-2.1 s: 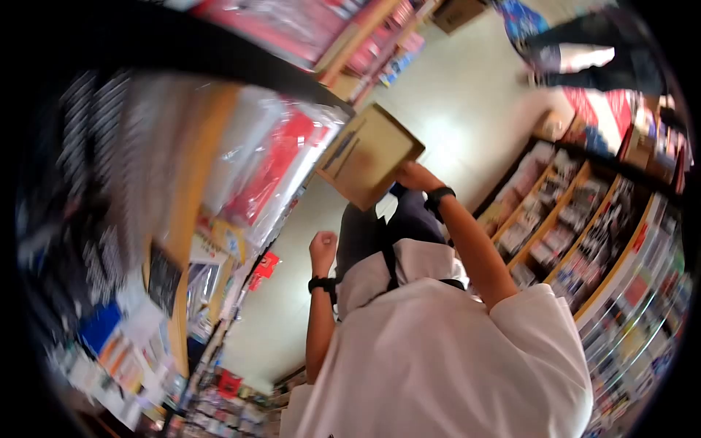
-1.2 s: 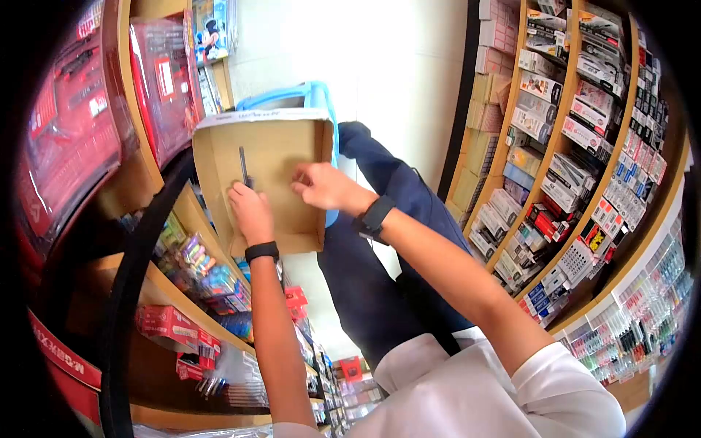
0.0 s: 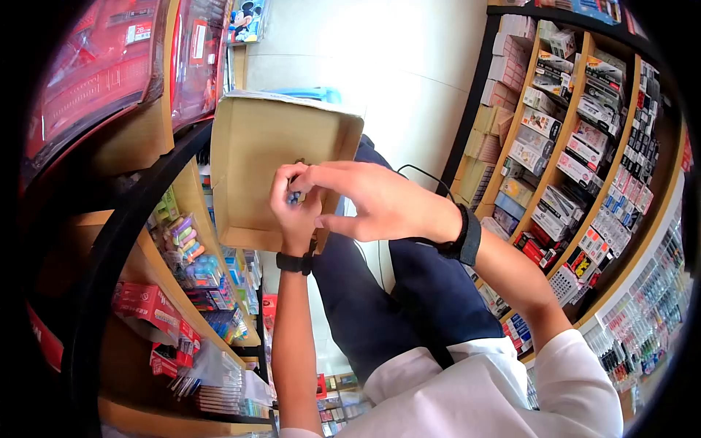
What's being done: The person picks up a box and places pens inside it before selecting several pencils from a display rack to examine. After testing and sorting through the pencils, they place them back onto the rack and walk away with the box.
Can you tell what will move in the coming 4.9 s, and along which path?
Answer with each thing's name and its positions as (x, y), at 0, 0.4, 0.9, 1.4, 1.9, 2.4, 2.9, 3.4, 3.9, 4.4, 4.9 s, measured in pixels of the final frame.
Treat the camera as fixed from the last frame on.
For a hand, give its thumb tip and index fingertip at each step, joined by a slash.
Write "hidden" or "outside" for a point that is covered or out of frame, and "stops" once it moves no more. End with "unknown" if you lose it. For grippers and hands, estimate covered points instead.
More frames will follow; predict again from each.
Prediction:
bunch of dark pencils: (295, 193) (298, 197) hidden outside outside outside hidden hidden hidden hidden hidden
left hand: (313, 175)/(305, 173) (311, 183)/(314, 185) unknown
right hand: (328, 221)/(307, 192) (348, 228)/(338, 204) unknown

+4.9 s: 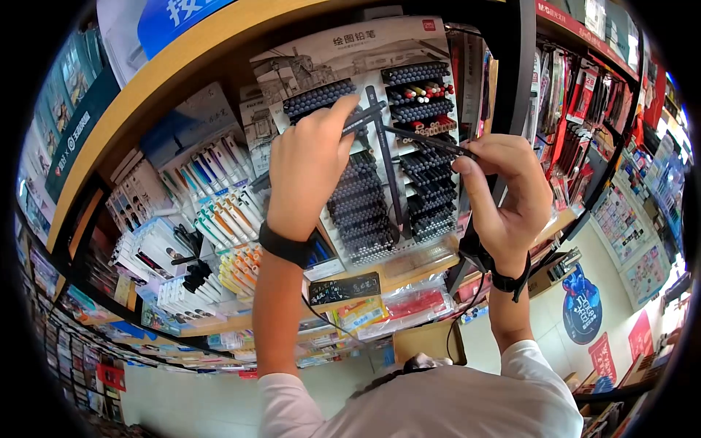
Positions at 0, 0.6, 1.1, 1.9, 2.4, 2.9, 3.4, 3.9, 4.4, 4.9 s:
bunch of dark pencils: (342, 127) (345, 110) (345, 114) (343, 108) (332, 122) (338, 116) (295, 125) (324, 101) (335, 98) (320, 102)
dark drawing pencil: (427, 140) (421, 143) (439, 158) (434, 138) (432, 129) (427, 136) (487, 138) (376, 108) (367, 110) (364, 112)
left hand: (352, 126)/(350, 108) (355, 117)/(354, 101) (359, 121)/(352, 104) (358, 116)/(347, 97) (350, 125)/(349, 103) (350, 122)/(350, 102) (321, 122)/(309, 115) (345, 111)/(329, 99) (357, 103)/(331, 90) (342, 105)/(322, 95)
right hand: (458, 161)/(475, 148) (454, 157)/(468, 145) (468, 171)/(485, 158) (470, 160)/(489, 148) (464, 155)/(483, 142) (445, 158)/(464, 145) (524, 141)/(537, 125) (375, 113)/(377, 100) (366, 119)/(366, 109) (363, 119)/(366, 109)

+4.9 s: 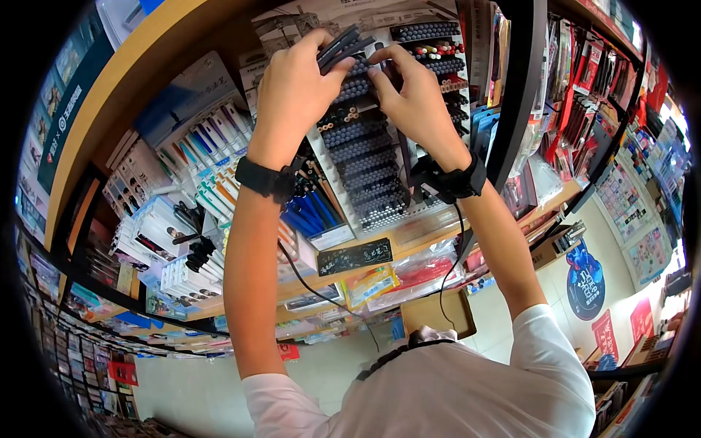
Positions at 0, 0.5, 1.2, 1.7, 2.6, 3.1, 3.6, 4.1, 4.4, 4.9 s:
bunch of dark pencils: (328, 57) (331, 57) (329, 60) (331, 61) (328, 61) (338, 57) (337, 56) (332, 56) (299, 59) (251, 308)
dark drawing pencil: (375, 67) (374, 66) (381, 68) (384, 71) (388, 69) (471, 81) (412, 57) (384, 62) (371, 63) (368, 64)
left hand: (351, 59)/(329, 51) (348, 61)/(333, 52) (350, 63)/(332, 54) (351, 59)/(332, 54) (353, 61)/(330, 55) (365, 62)/(332, 61) (358, 67)/(332, 69) (355, 66)/(329, 67) (331, 63)/(312, 70) (288, 267)/(273, 272)
right hand: (373, 73)/(376, 64) (376, 74)/(379, 66) (389, 78)/(396, 70) (378, 75)/(380, 69) (379, 69)/(377, 62) (551, 49)/(496, 11) (493, 63)/(441, 47) (406, 66)/(384, 24) (380, 71)/(383, 22) (384, 65)/(390, 58)

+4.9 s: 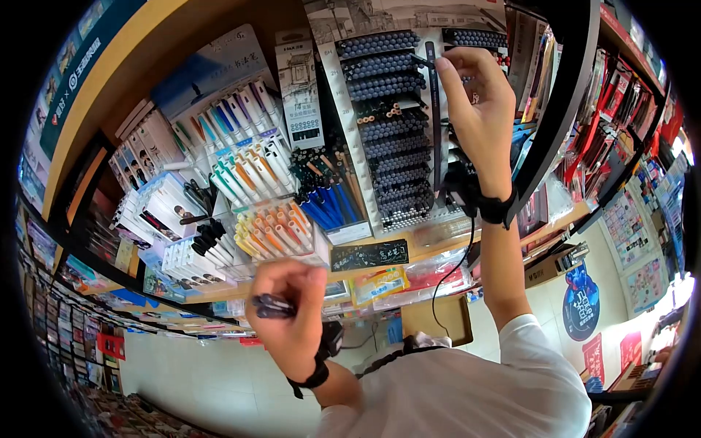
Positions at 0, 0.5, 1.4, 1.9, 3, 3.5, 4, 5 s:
bunch of dark pencils: (274, 307) (327, 303) (337, 299) (341, 297) (349, 298) (355, 297) (351, 302) (342, 273)
left hand: (320, 265)/(301, 269) (361, 280)/(349, 284) (370, 281)/(361, 281) (369, 283)/(361, 284) (379, 282)/(371, 283) (386, 281)/(377, 283) (382, 284)/(374, 286) (352, 271)/(357, 269)
right hand: (441, 65)/(446, 60) (419, 60)/(421, 53) (428, 70)/(424, 50) (426, 69)/(423, 54) (437, 78)/(428, 47) (448, 71)/(439, 52) (434, 75)/(430, 58) (442, 356)/(436, 320)

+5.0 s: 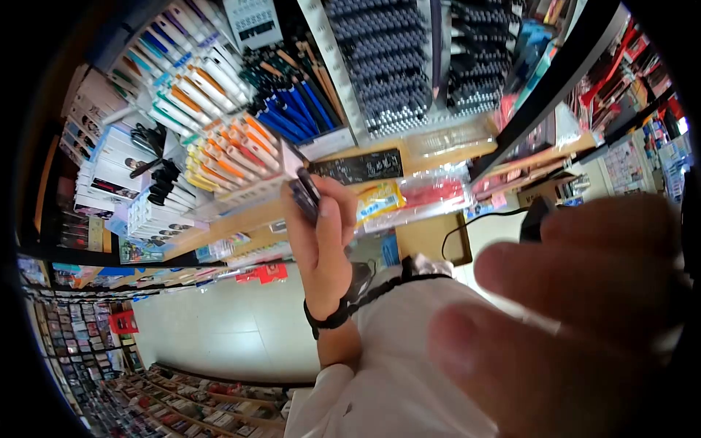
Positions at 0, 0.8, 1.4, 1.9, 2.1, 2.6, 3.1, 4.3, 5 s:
bunch of dark pencils: (310, 200) (329, 216) (382, 239) (388, 233) (393, 216) (383, 161) (463, 129) (482, 94) (463, 91)
dark drawing pencil: hidden hidden (404, 220) (413, 221) (424, 219) (499, 137) (488, 67) (501, 55) (484, 46)
left hand: (324, 196)/(332, 192) (343, 216)/(367, 203) (403, 232)/(403, 206) (414, 226)/(415, 211) (403, 208)/(404, 204) (401, 144)/(403, 152) (506, 115)/(508, 127) (504, 68)/(518, 88) (477, 58)/(502, 77)
right hand: (474, 367)/(473, 314) (420, 259)/(417, 221) (428, 212)/(423, 194) (454, 211)/(453, 196) (459, 212)/(461, 198) (529, 190)/(545, 175) (522, 154)/(550, 140) (526, 128)/(551, 104) (507, 109)/(532, 83)

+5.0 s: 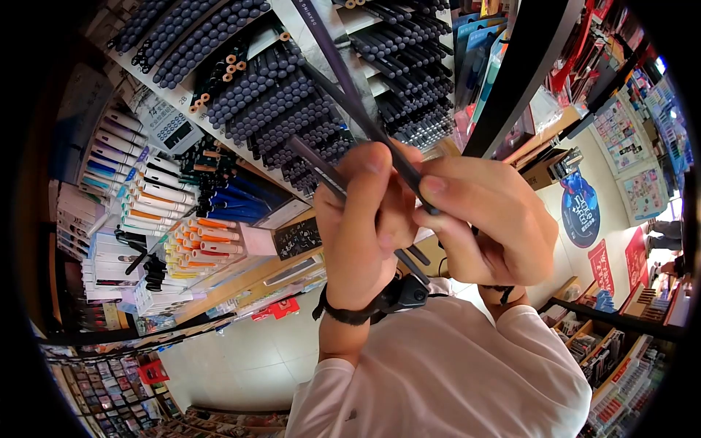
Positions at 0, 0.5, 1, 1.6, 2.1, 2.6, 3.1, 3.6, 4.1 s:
bunch of dark pencils: (350, 199) (319, 187) (304, 174) (294, 214) (371, 270) (370, 276) (329, 264) (316, 259) (199, 25)
dark drawing pencil: (367, 127) (323, 101) (307, 78) hidden hidden hidden hidden hidden hidden
dark drawing pencil: hidden hidden hidden hidden (376, 263) (400, 254) (403, 222) (406, 98) outside
left hand: (362, 146)/(408, 151) (323, 129)/(355, 115) (317, 117)/(318, 96) (310, 190)/(329, 173) (396, 262)/(387, 238) (374, 266)/(385, 247) (332, 245)/(333, 217) (323, 228)/(321, 198) (225, 9)/(190, 10)
right hand: (407, 210)/(432, 174) (356, 145)/(356, 126) (324, 95)/(321, 75) (342, 112)/(332, 95) (392, 271)/(384, 251) (435, 255)/(427, 234) (496, 223)/(488, 197) (571, 231)/(599, 192) (532, 33)/outside

